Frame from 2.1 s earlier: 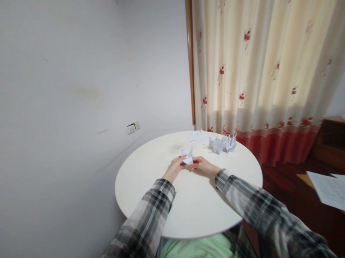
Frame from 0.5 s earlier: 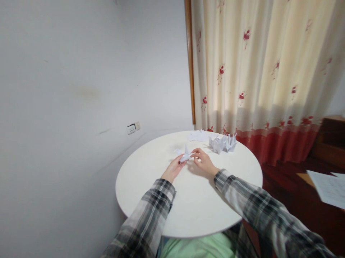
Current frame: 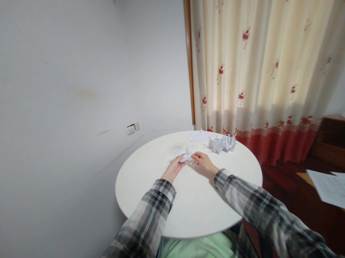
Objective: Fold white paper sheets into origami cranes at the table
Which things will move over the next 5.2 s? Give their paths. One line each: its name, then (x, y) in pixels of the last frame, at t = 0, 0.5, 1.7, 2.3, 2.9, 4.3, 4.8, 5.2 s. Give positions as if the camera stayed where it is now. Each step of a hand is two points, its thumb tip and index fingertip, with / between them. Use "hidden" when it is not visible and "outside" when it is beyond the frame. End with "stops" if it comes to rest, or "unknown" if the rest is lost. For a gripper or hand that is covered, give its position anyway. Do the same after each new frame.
left hand: (184, 156)/(184, 155) (184, 156)/(184, 155) (191, 159)/(190, 155) (188, 155)/(188, 154) (185, 155)/(186, 154) (182, 153)/(183, 152) (183, 153)/(185, 152) (187, 154)/(187, 153)
right hand: (191, 156)/(192, 159) (190, 159)/(190, 156) (194, 161)/(195, 162) (193, 157)/(196, 159) (193, 155)/(195, 157) (194, 153)/(194, 154) (197, 152)/(196, 149) (195, 151)/(195, 149)

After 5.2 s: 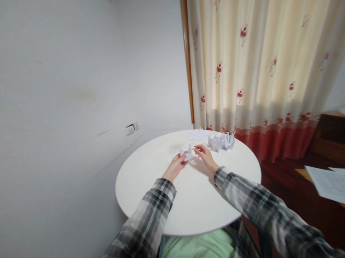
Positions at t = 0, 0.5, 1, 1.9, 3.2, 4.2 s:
left hand: (187, 154)/(187, 152) (187, 158)/(186, 157) (188, 160)/(185, 161) (185, 159)/(182, 159) (185, 155)/(182, 155) (186, 156)/(183, 156)
right hand: (195, 150)/(194, 148) (194, 154)/(194, 154) (194, 160)/(194, 159) (194, 159)/(195, 158) (193, 150)/(194, 160) (193, 156)/(193, 156)

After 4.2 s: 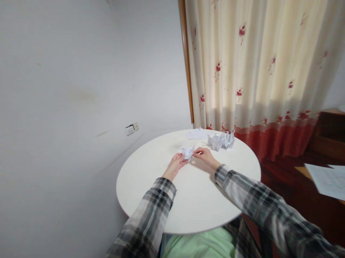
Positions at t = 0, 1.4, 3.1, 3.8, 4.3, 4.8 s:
right hand: (193, 155)/(193, 155) (193, 162)/(193, 159) (190, 161)/(190, 163) (195, 151)/(194, 150) (193, 155)/(194, 157) (194, 158)/(193, 158)

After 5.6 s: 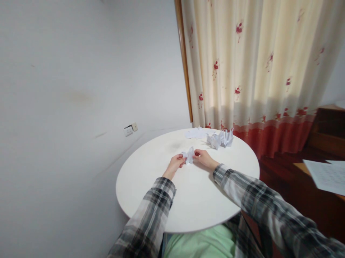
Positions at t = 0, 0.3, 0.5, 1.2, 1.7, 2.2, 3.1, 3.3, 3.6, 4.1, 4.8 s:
white origami crane: (189, 156) (188, 156) (190, 155) (191, 153) (201, 145) (219, 146) stops
left hand: (187, 157)/(186, 157) (183, 152)/(182, 151) (189, 156)/(190, 155) (191, 161)/(191, 158) (186, 154)/(189, 154) (185, 155)/(189, 155) (187, 153)/(186, 159) (187, 152)/(186, 158) (191, 155)/(188, 161) (190, 155)/(188, 160) (180, 147)/(179, 153)
right hand: (193, 156)/(193, 157) (193, 156)/(193, 158) (193, 157)/(192, 158) (192, 156)/(193, 158) (204, 146)/(204, 149) (224, 148)/(224, 150) (197, 162)/(200, 166) (195, 162)/(199, 165) (196, 162)/(200, 164) (195, 157)/(196, 158) (195, 170)/(190, 164)

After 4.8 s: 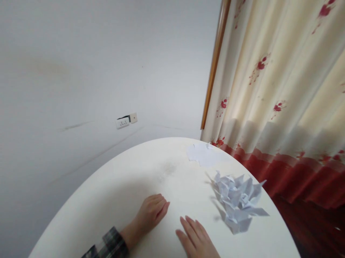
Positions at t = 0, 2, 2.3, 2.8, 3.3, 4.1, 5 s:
left hand: (167, 201)/(163, 213) (155, 203)/(155, 217) (157, 205)/(155, 219) (153, 201)/(149, 215) (155, 199)/(151, 212) (165, 217)/(168, 200) (168, 224)/(169, 202)
right hand: (181, 251)/(176, 232) (181, 247)/(178, 222) (182, 250)/(179, 224) (184, 235)/(182, 220) (182, 234)/(179, 221) (178, 244)/(184, 214) unknown

